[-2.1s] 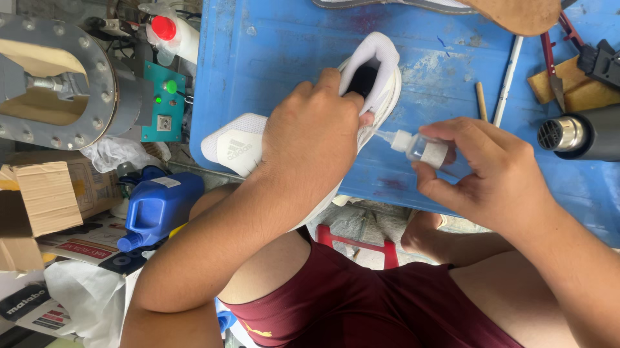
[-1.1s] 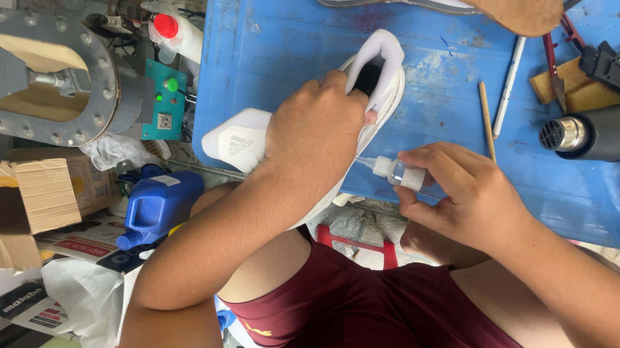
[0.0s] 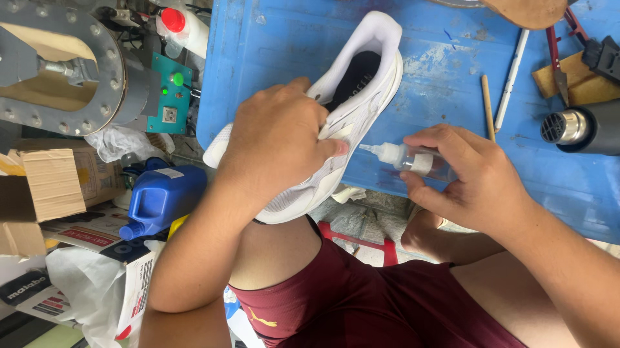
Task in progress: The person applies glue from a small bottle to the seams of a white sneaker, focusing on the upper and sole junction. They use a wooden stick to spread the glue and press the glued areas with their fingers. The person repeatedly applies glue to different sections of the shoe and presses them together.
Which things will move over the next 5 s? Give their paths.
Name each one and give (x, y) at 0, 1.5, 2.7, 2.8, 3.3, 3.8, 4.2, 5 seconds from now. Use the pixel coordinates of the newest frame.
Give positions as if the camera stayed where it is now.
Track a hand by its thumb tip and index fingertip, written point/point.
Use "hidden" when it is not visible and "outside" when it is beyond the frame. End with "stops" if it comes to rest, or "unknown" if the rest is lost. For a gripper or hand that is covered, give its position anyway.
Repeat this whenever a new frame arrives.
white sneaker: (327, 126) (332, 122) (341, 122) (341, 122) (354, 159) (312, 169) stops
small clear glue bottle: (412, 159) (388, 192) (462, 146) (461, 143) (463, 149) (436, 156) (438, 145) (422, 158)
left hand: (348, 149)/(317, 135) (344, 143)/(311, 131) (288, 81)/(348, 68) (313, 124)/(385, 131) (335, 212)/(387, 164) (312, 221)/(361, 164) (326, 211)/(339, 192) (335, 216)/(357, 190)
right hand: (407, 178)/(413, 144) (384, 209)/(386, 177) (447, 162)/(455, 128) (446, 162)/(452, 129) (451, 169)/(450, 130) (437, 176)/(426, 140) (434, 166)/(432, 128) (430, 167)/(416, 144)

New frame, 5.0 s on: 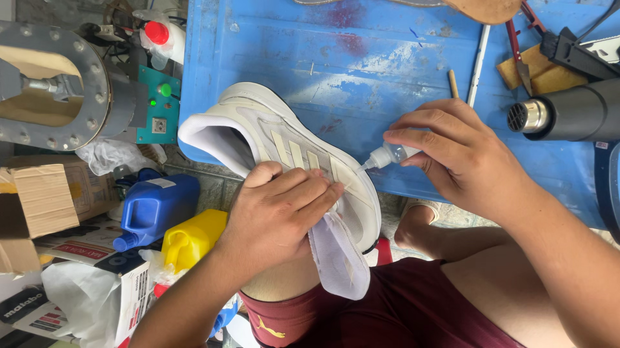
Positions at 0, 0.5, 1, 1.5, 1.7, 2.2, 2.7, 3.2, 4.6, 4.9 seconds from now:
white sneaker: (291, 164) (293, 165) (293, 162) (293, 160) (292, 161) (291, 163) (289, 163) (287, 162) (271, 162) (269, 161)
small clear glue bottle: (397, 151) (392, 153) (390, 156) (392, 162) (395, 165) (399, 169) (402, 171) (406, 176) (407, 158) (407, 165)
left hand: (318, 212)/(337, 185) (324, 218)/(331, 200) (318, 213)/(328, 202) (318, 207)/(325, 201) (316, 209)/(324, 200) (317, 216)/(323, 195) (313, 217)/(314, 201) (313, 213)/(305, 204) (301, 216)/(309, 200) (303, 218)/(304, 210)
right hand: (406, 160)/(389, 137) (405, 159)/(383, 136) (404, 157)/(385, 138) (409, 162)/(387, 143) (412, 171)/(390, 146) (418, 176)/(393, 149) (425, 187)/(399, 154) (437, 185)/(401, 158) (418, 167)/(404, 138) (420, 174)/(404, 146)

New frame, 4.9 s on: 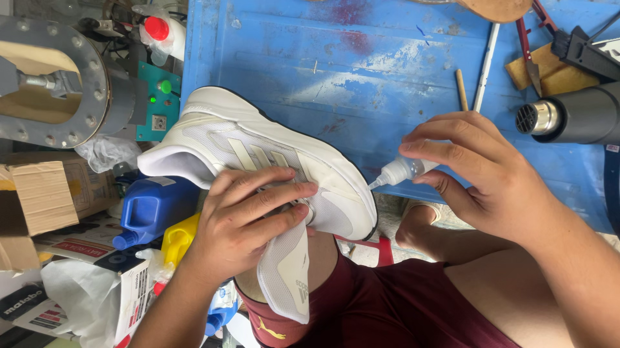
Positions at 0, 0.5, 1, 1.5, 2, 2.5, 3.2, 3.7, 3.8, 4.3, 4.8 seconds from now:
small clear glue bottle: (409, 168) (404, 174) (403, 178) (404, 176) (405, 175) (404, 177) (407, 180) (408, 185) (409, 189) (411, 189) (397, 172)
left hand: (301, 222)/(302, 214) (304, 223)/(302, 210) (310, 224)/(304, 203) (307, 218)/(305, 201) (309, 219)/(304, 198) stops
right hand: (422, 177)/(406, 148) (439, 176)/(401, 155) (440, 180)/(401, 159) (440, 179)/(403, 158) (440, 179)/(401, 158) (433, 188)/(403, 162) (428, 198)/(404, 166) (435, 201)/(405, 171) (438, 203)/(405, 173) (437, 207)/(408, 177) (401, 210)/(401, 161)

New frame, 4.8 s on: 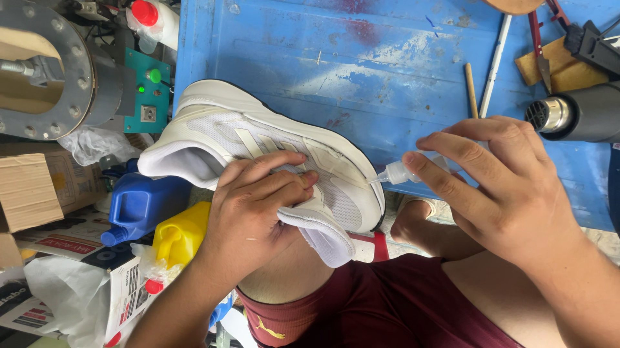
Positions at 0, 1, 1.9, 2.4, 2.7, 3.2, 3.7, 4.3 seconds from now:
small clear glue bottle: (413, 169) (432, 57) stops
thin wooden stick: (472, 99) (472, 99) (497, 154) (442, 191) (422, 207) (418, 197) (430, 199) (421, 207)
left hand: (312, 216)/(310, 192) (313, 221)/(311, 195) (317, 221)/(326, 187) stops
right hand: (411, 207)/(414, 157) (429, 81)/(464, 41) (411, 185)/(426, 154) (393, 191)/(390, 173) (390, 209)/(382, 180) (384, 214)/(385, 180) (386, 198)/(384, 174) (385, 203)/(384, 180)

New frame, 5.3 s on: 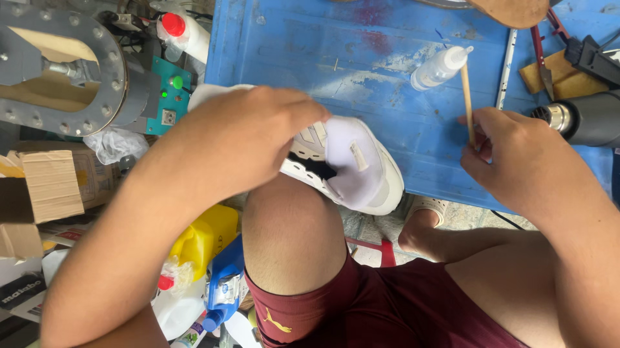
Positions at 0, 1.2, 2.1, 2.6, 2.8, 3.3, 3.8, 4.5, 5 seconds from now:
white sneaker: (300, 147) (301, 159) (302, 158) (308, 159) stops
small clear glue bottle: (439, 69) (439, 69) (439, 69) (439, 69) (439, 69) (378, 112) (366, 114) (370, 120) (373, 126)
thin wooden stick: (469, 111) (461, 99) stops
left hand: (277, 137)/(319, 118) (311, 191)/(327, 156) (323, 177)/(336, 161) (322, 186)/(342, 160) (321, 187)/(343, 163) (324, 190)/(343, 163) (325, 189)/(342, 165) stops
right hand: (468, 153)/(479, 140) (352, 156)/(342, 129) (363, 153)/(351, 133) (456, 117)/(474, 103) (421, 100)/(465, 50) (383, 118)/(373, 81) (379, 115)/(359, 98) (385, 117)/(367, 104) (385, 132)/(366, 114)

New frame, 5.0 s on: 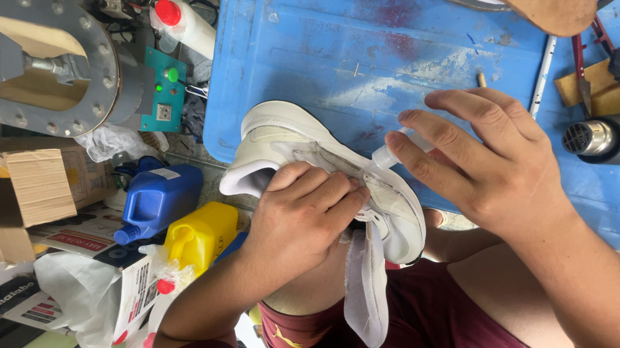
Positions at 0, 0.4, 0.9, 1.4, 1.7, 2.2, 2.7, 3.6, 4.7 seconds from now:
white sneaker: (325, 178) (324, 178) (324, 179) (324, 180) (324, 179) (324, 177) (337, 163) (320, 128) (311, 102)
small clear glue bottle: (402, 147) (406, 148) (411, 156) (422, 163) (425, 166) (419, 158) (459, 135) (479, 88) (500, 91)
left hand: (347, 211)/(363, 190) (349, 211)/(361, 193) (348, 212)/(360, 194) (350, 215)/(359, 198) (348, 214)/(353, 204) (348, 210)/(362, 191) (356, 197)/(356, 194) (316, 204)/(277, 153) (350, 131)/(341, 89)
right hand: (415, 153)/(395, 133) (422, 150)/(399, 134) (431, 160)/(407, 142) (439, 168)/(417, 150) (441, 167)/(421, 152) (435, 159)/(418, 144) (441, 155)/(465, 114) (449, 108)/(503, 75) (368, 136)/(404, 32)

